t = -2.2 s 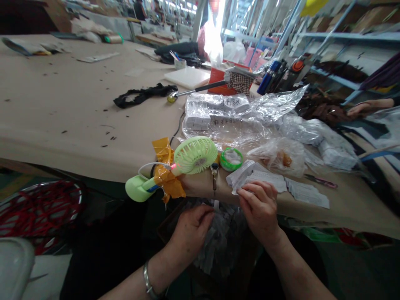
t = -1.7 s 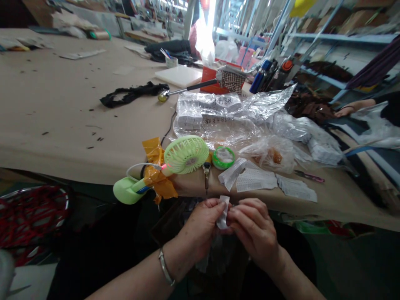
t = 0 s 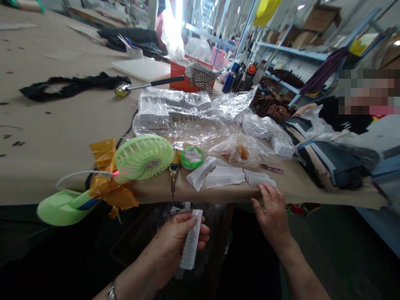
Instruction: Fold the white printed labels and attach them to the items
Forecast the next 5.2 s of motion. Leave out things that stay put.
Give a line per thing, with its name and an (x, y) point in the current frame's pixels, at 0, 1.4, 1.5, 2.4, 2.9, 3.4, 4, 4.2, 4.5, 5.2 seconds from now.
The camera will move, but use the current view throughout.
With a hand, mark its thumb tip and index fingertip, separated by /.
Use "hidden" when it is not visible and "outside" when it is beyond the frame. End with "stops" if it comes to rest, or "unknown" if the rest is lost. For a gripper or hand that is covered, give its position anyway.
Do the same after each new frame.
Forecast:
white printed label bunch: (191, 239) (182, 242) (181, 242) (179, 252) (182, 263) (181, 258) (175, 250) (175, 250) (175, 259) (173, 242)
left hand: (200, 218)/(202, 220) (193, 223)/(192, 224) (192, 220)/(192, 225) (192, 234)/(194, 241) (197, 243)/(200, 251) (195, 239)/(197, 249) (187, 236)/(191, 244) (186, 234)/(189, 246) (189, 239)/(192, 253) (181, 231)/(185, 245)
right hand: (252, 200)/(257, 184) (190, 253)/(184, 258) (190, 252)/(183, 258) (189, 235)/(185, 217) (194, 250)/(186, 238) (190, 241)/(181, 222) (186, 236)/(180, 218) (185, 234)/(181, 214) (188, 243)/(176, 231) (182, 225)/(184, 224)

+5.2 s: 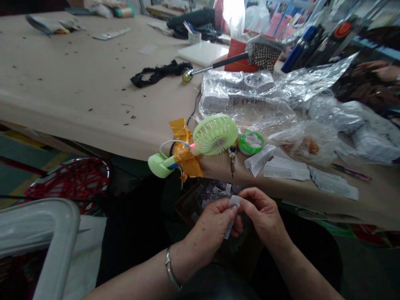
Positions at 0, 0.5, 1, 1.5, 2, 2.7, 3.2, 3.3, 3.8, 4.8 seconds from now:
white printed label bunch: (233, 212) (229, 190) (231, 183) (232, 181) (232, 183) (231, 186) hidden hidden hidden hidden
white printed label bunch: hidden hidden hidden hidden hidden (259, 166) (249, 192) (250, 191) (249, 203) (251, 212)
left hand: (241, 205)/(244, 218) (232, 194)/(237, 196) (230, 181)/(234, 186) (229, 179)/(234, 186) (230, 182)/(234, 188) (231, 195)/(235, 198) (259, 181)/(261, 186) (259, 185)/(261, 188) (258, 191)/(262, 197) (263, 199)/(265, 205)
right hand: (240, 201)/(241, 200) (235, 190)/(237, 194) (235, 182)/(235, 186) (236, 180)/(234, 183) (235, 186)/(234, 183) (259, 178)/(253, 174) (258, 206)/(251, 205) (266, 198)/(262, 190) (279, 182)/(275, 180) (312, 198)/(328, 181)

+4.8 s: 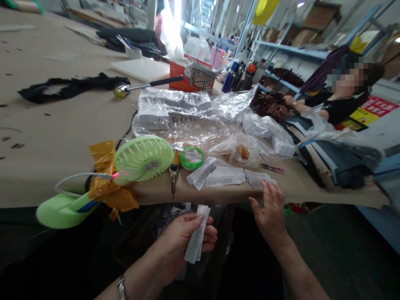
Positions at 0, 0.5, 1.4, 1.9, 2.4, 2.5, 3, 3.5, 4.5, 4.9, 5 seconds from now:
white printed label bunch: (197, 234) (196, 237) (188, 236) (190, 242) (191, 254) (191, 255) (180, 249) (175, 250) (172, 214) (172, 209) (172, 209)
left hand: (207, 216)/(210, 221) (206, 220)/(208, 224) (198, 220)/(200, 222) (198, 222)/(205, 228) (204, 233)/(206, 245) (204, 232)/(205, 245) (192, 229)/(195, 237) (186, 229)/(190, 238) (169, 213)/(175, 218) (168, 209)/(175, 215) (168, 208)/(176, 214)
right hand: (249, 200)/(256, 183) (263, 195)/(260, 190) (193, 247)/(185, 254) (207, 236)/(207, 220) (202, 243)/(193, 231) (202, 241)/(193, 230) (192, 231)/(185, 216) (189, 228)/(184, 216) (175, 212)/(177, 217) (177, 206)/(177, 212) (177, 206)/(176, 211)

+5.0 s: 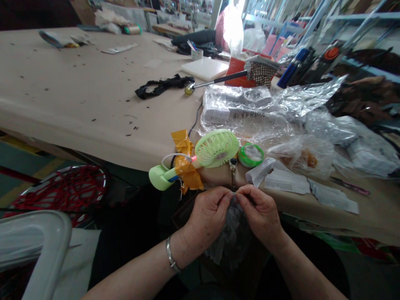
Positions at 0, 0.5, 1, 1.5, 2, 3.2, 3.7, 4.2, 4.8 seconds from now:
white printed label bunch: hidden hidden hidden (260, 180) (252, 213) (256, 229) (251, 231) (251, 233) (245, 227)
left hand: (231, 195)/(236, 202) (230, 193)/(235, 202) (230, 202)/(235, 210) (229, 212)/(235, 214) (261, 199)/(263, 203) (271, 216)/(274, 219) (261, 215)/(265, 222) (262, 217)/(265, 223) (257, 216)/(255, 217)
right hand: (238, 196)/(237, 200) (238, 193)/(236, 198) (242, 202)/(239, 200) (258, 191)/(255, 187) (263, 225)/(257, 222) (259, 233)/(253, 237) (316, 211)/(328, 195) (337, 217)/(336, 211) (249, 237)/(241, 240)

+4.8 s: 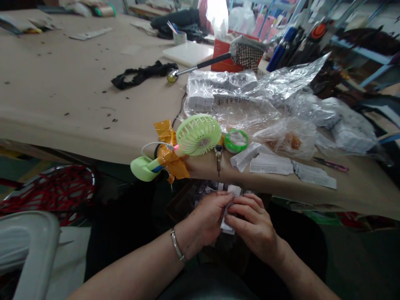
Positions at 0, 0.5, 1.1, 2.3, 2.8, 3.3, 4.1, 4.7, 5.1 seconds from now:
white printed label bunch: (229, 209) (231, 214) (233, 223) (219, 213) (216, 187) (219, 182) (218, 184) (216, 187) hidden
left hand: (241, 198)/(239, 200) (243, 199)/(246, 207) (248, 210)/(246, 221) (231, 199)/(232, 211) (217, 188)/(222, 192) (216, 180)/(221, 187) (215, 183)/(220, 192) (208, 193)/(213, 193) (218, 201)/(222, 202)
right hand: (234, 218)/(226, 221) (249, 212)/(247, 198) (243, 215)/(235, 206) (228, 195)/(228, 198) (220, 185)/(220, 187) (222, 181)/(221, 184) (222, 186)/(222, 188) (243, 155)/(243, 142) (243, 179)/(242, 169)

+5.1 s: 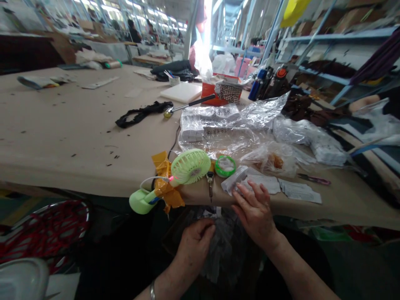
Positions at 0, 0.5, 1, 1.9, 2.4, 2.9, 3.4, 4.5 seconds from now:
white printed label bunch: (236, 187) (234, 202) (230, 232) (239, 237) (233, 241) (232, 243) (232, 242) (227, 262)
left hand: (214, 227)/(218, 229) (228, 205)/(238, 213) (237, 219)/(238, 220) (246, 220)/(250, 223) (242, 224)/(243, 229) (240, 225)/(242, 230) (243, 226)/(244, 228) (237, 240)/(241, 248)
right hand: (235, 203)/(233, 193) (240, 217)/(234, 219) (254, 201)/(249, 191) (246, 243)/(240, 248) (284, 212)/(290, 195) (302, 206)/(295, 200) (241, 247)/(234, 251) (238, 254)/(227, 237)

